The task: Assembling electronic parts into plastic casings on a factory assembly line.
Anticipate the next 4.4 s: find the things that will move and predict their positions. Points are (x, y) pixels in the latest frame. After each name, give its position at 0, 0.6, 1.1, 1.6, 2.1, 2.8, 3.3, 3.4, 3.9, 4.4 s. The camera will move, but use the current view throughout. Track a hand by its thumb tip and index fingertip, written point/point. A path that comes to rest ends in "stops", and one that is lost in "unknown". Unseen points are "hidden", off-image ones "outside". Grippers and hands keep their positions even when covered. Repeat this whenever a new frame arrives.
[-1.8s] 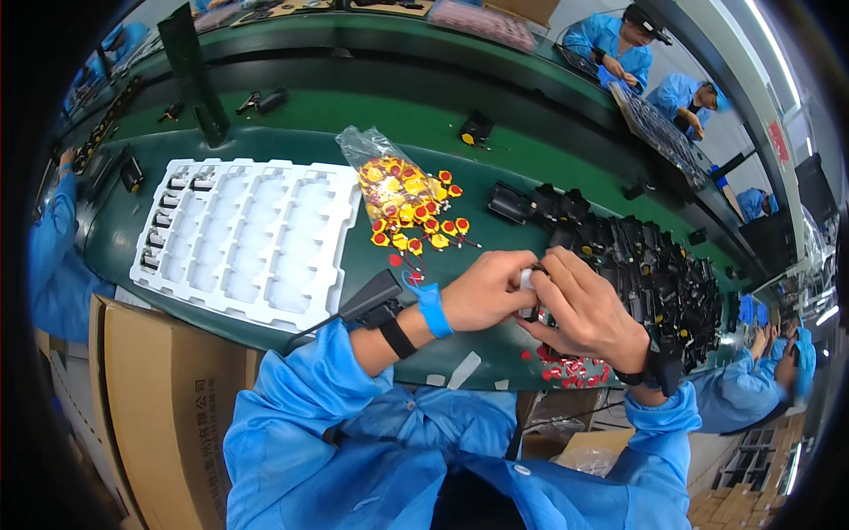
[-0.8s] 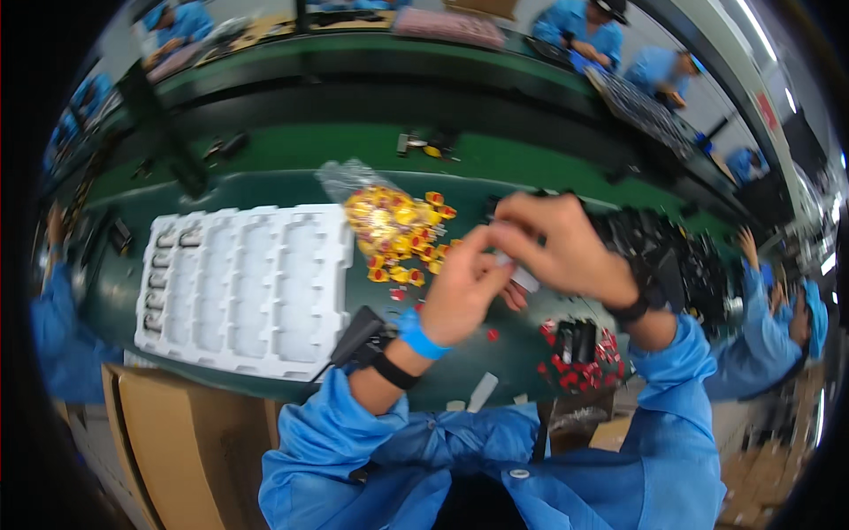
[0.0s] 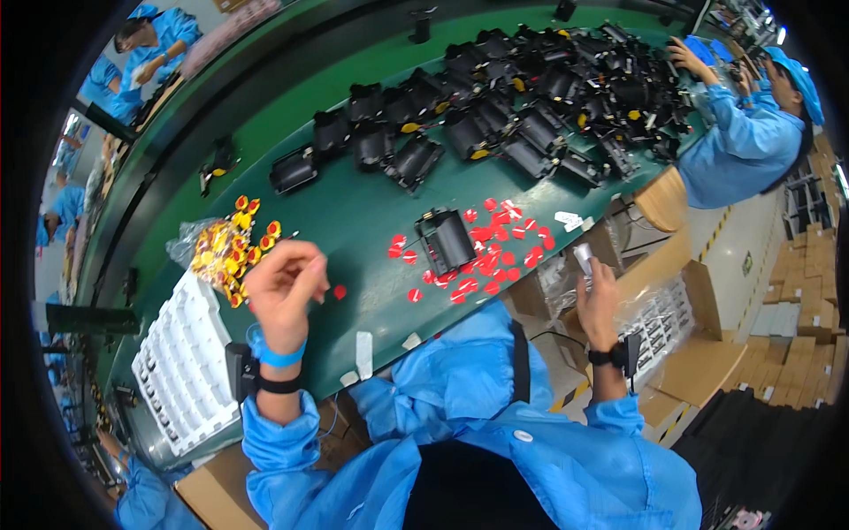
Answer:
black plastic casing: (446, 241) (440, 245) (343, 200) (332, 213) stops
metal print module with ribbon cable: (154, 364) (154, 364) (154, 364) (154, 364) (194, 339) (341, 262) (363, 250) (355, 248) (356, 247) (352, 232)
white protective strip: hidden hidden hidden hidden hidden (311, 274) (340, 254) (341, 250) (351, 256) (286, 336)
left hand: (311, 262)/(313, 259) (286, 390)/(282, 387) (252, 409)/(247, 410) (146, 416)/(152, 430) (163, 377)/(157, 362) (317, 294)/(316, 264) (364, 248)/(349, 235) (364, 255)/(353, 240) (369, 255)/(357, 233) (291, 336)/(279, 336)
right hand: (587, 282)/(595, 271) (479, 268)/(469, 242) (393, 211)/(373, 201) (438, 118)/(435, 117) (427, 122)/(426, 124) (364, 292)/(282, 240) (379, 263)/(323, 222) (381, 264)/(322, 229) (380, 274)/(338, 243) (379, 252)/(345, 198)

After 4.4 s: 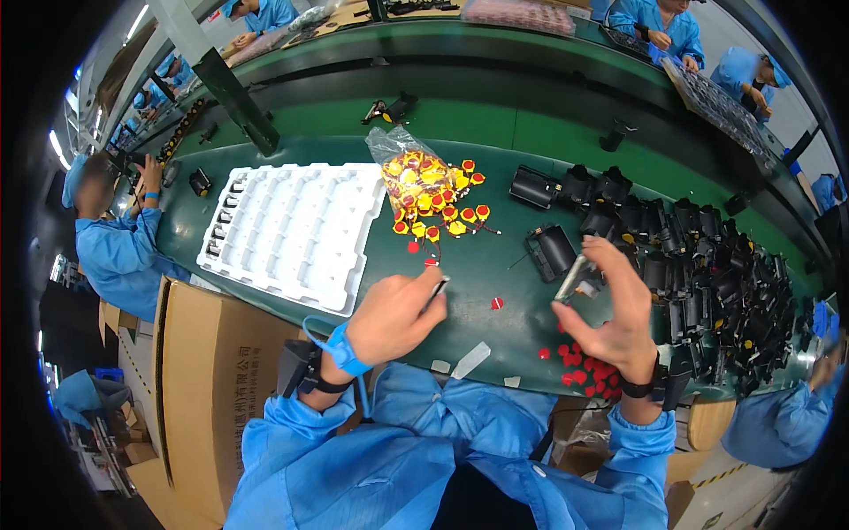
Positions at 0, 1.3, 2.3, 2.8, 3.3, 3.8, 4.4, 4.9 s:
metal print module with ribbon cable: (572, 281) (514, 293) stops
yellow wired coin battery: (483, 211) (483, 211) (483, 211) (489, 215) (496, 220) (511, 232) (683, 325) (667, 238)
black plastic casing: (614, 135) (614, 135) (614, 135) (614, 135) (614, 135) (614, 135) (614, 135) (553, 114)
left hand: (441, 296)/(431, 287) (447, 230)/(426, 223) (417, 135)/(401, 135) (493, 209)/(481, 205) (490, 204)/(487, 223) (495, 232)/(503, 242) (541, 332)/(541, 325) (562, 114)/(526, 112)
right hand: (564, 305)/(586, 255) (547, 420)/(548, 412) (504, 212)/(504, 211) (502, 221)/(510, 214) (497, 226)/(493, 237) (518, 228)/(512, 253) (694, 331)/(678, 344) (676, 249)/(665, 254)

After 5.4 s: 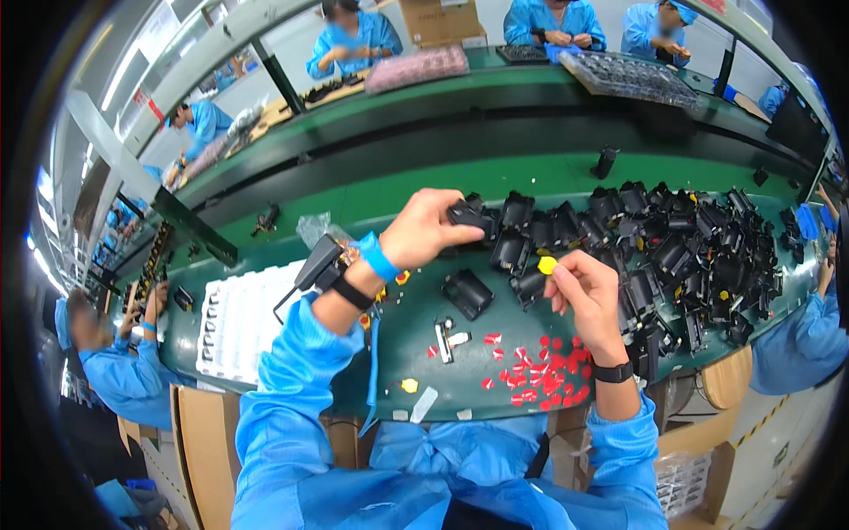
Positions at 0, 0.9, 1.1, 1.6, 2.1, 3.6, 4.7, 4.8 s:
yellow wired coin battery: (547, 265) (474, 327) (474, 343) hidden hidden (409, 192) stops
yellow wired coin battery: (410, 386) (410, 386) (410, 386) (410, 386) (410, 386) (475, 306) hidden hidden
black plastic casing: (470, 220) (466, 303) (466, 317) (450, 339) (484, 156) (409, 180) stops
left hand: (481, 235)/(466, 229) (470, 339)/(464, 315) (467, 364)/(460, 340) (445, 387)/(448, 371) (366, 391)/(349, 394) (446, 308)/(436, 307) (431, 312)/(432, 306) (429, 313)/(431, 308)
right hand: (557, 269)/(553, 281) (482, 333)/(487, 333) (473, 343)/(485, 286) (474, 376)/(476, 283) (491, 173)/(483, 142) (483, 311)/(482, 304) (446, 333)/(445, 317) (444, 334)/(444, 320)

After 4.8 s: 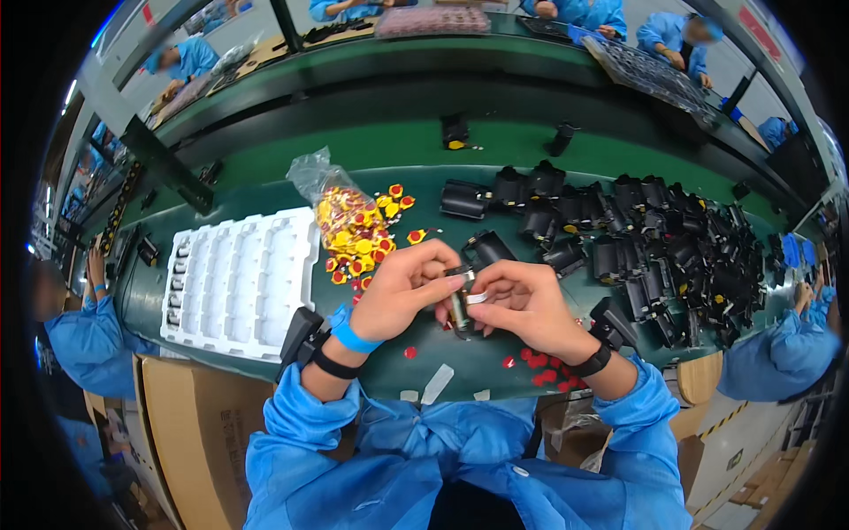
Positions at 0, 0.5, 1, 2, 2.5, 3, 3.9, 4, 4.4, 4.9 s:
metal print module with ribbon cable: (460, 303) (435, 306) hidden hidden hidden hidden (421, 305) stops
yellow wired coin battery: hidden (470, 312) (475, 330) (477, 290) (492, 276) (489, 277) (585, 210) stops
left hand: (459, 283)/(459, 277) (435, 297)/(439, 272) (464, 324)/(463, 306) (460, 306)/(460, 297) (472, 286)/(483, 279) (480, 292)/(491, 290) (493, 354)/(494, 341) (501, 354)/(506, 342) (519, 352)/(528, 347) (552, 355)/(590, 334)
right hand: (475, 309)/(472, 292) (505, 312)/(508, 308) (506, 320)/(512, 321) (482, 303)/(491, 297) (499, 271)/(495, 290) (499, 274)/(494, 293) (596, 206)/(585, 229) stops

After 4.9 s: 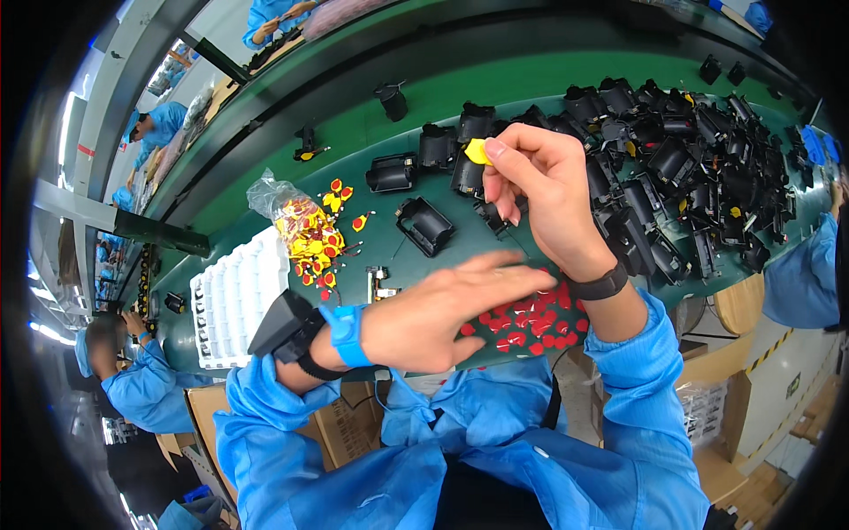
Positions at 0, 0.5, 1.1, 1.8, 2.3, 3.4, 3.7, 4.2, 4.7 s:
metal print module with ribbon cable: (374, 288) (374, 288) (374, 288) (374, 288) (374, 288) (369, 283) (420, 90) (444, 96) (444, 96)
yellow wired coin battery: (478, 151) (548, 317) (495, 266) (474, 323) hidden (474, 94) stops
black plastic casing: (393, 102) (393, 102) (446, 259) (434, 299) (449, 328) (473, 78) stops
left hand: (495, 321)/(535, 293) (386, 79)/(370, 94) (445, 293)/(440, 259) (405, 366)/(413, 337) (410, 390)/(411, 371) (361, 317)/(331, 233) (427, 110)/(402, 83) (363, 135)/(360, 95) (367, 398)/(372, 384)
right hand: (497, 141)/(492, 172) (550, 333)/(550, 340) (482, 288)/(484, 290) (418, 333)/(420, 270) (442, 386)/(416, 281) (523, 81)/(507, 27) (556, 124)/(549, 114) (537, 140)/(527, 128) (475, 257)/(453, 237)

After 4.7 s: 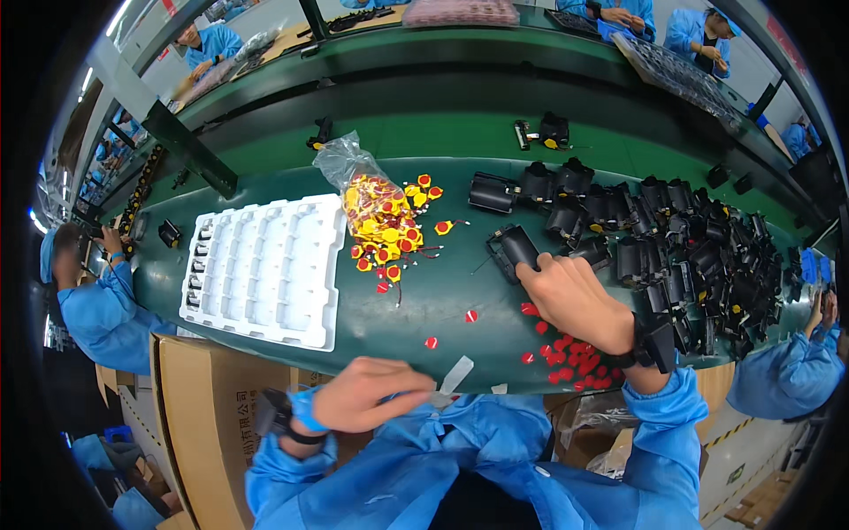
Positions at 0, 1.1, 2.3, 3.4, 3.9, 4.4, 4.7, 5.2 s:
yellow wired coin battery: (443, 227) (439, 228) (513, 248) (698, 330) (659, 324) (656, 327) (653, 326) (660, 325)
black plastic casing: (718, 176) (718, 176) (718, 176) (718, 176) (718, 176) (718, 176) (714, 152) (597, 298)
left hand: (420, 407)/(428, 393) (420, 339)/(422, 332) (501, 262)/(507, 248) (553, 328)/(549, 313) (594, 299)/(588, 290) (676, 141)/(655, 136) (681, 160)/(672, 156) (553, 315)/(544, 295)
right hand: (541, 293)/(528, 270) (459, 231)/(464, 224) (519, 254)/(515, 264) (700, 334)/(688, 343) (655, 333)/(652, 334) (651, 332)/(646, 344) (648, 331)/(644, 342) (653, 333)/(649, 333)

